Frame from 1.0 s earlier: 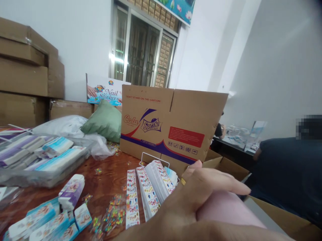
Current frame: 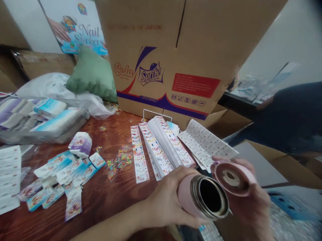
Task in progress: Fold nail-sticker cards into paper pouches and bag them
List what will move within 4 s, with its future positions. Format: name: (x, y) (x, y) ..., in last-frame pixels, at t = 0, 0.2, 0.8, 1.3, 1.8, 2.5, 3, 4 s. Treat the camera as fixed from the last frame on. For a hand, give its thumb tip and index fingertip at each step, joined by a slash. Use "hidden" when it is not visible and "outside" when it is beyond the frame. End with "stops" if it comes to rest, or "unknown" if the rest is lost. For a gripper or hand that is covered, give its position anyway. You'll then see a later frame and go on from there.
pink thermos bottle: (199, 195) (194, 190) (187, 190) (184, 192) (183, 192) (191, 210) (194, 205) (191, 201)
pink thermos lid: hidden (228, 186) (206, 186) (205, 187) (201, 186) (213, 210) (217, 203) (210, 200)
left hand: (212, 233)/(204, 181) (204, 220)/(197, 177) (198, 206)/(191, 175) (196, 213)/(192, 178) (192, 210)/(188, 181) (209, 236)/(203, 194) (213, 232)/(206, 194) (197, 204)/(193, 188)

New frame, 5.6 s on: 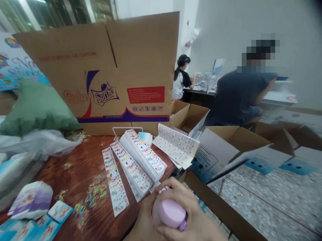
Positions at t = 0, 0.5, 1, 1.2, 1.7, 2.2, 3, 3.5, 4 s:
pink thermos bottle: (160, 212) (164, 205) (167, 198) (201, 170) (210, 143) (196, 137) (187, 133) hidden hidden
pink thermos lid: (172, 213) (168, 199) (173, 190) (222, 156) (222, 135) (204, 127) (189, 126) hidden hidden
curled white label sheets: (176, 145) (176, 145) (176, 145) (176, 145) (177, 144) (174, 147) (180, 143) (166, 148) hidden
right hand: (161, 230)/(156, 203) (159, 199)/(159, 188) (162, 207)/(170, 174) (201, 162)/(209, 150) (207, 137)/(221, 130) (195, 130)/(203, 125) (182, 131)/(189, 122) unknown

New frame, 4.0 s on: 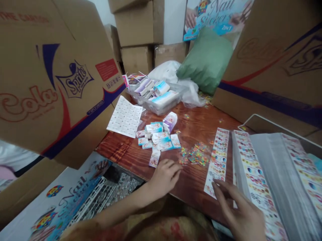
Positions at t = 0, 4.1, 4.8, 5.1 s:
left hand: (178, 171)/(183, 171) (139, 122)/(141, 120) (146, 122)/(149, 120) (151, 124)/(152, 120)
right hand: (218, 194)/(216, 187) (202, 178)/(197, 172) (167, 126)/(170, 112) (167, 130)/(167, 115)

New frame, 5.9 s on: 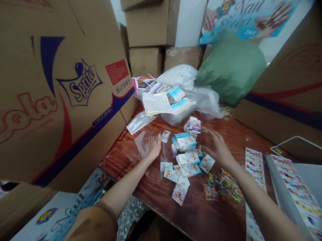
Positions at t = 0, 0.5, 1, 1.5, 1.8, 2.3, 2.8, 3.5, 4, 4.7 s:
clear plastic bags: (147, 145) (134, 159) (134, 162) (134, 159) (132, 165) (122, 163) (123, 161) (124, 160) (134, 160) (138, 162)
left hand: (159, 138)/(161, 134) (146, 157)/(146, 150) (140, 160)/(145, 154) (136, 155)/(142, 151) (121, 160)/(122, 153) (102, 173)/(100, 171) (135, 159)/(136, 148) (138, 158)/(140, 151) (152, 157)/(154, 152) (199, 170)/(199, 164)
right hand: (201, 145)/(205, 129) (200, 187)/(192, 176) (192, 206)/(185, 196) (167, 206)/(159, 198) (133, 189)/(134, 177) (131, 170)/(127, 172) (150, 145)/(151, 147) (223, 206)/(218, 198) (285, 218)/(279, 215) outside

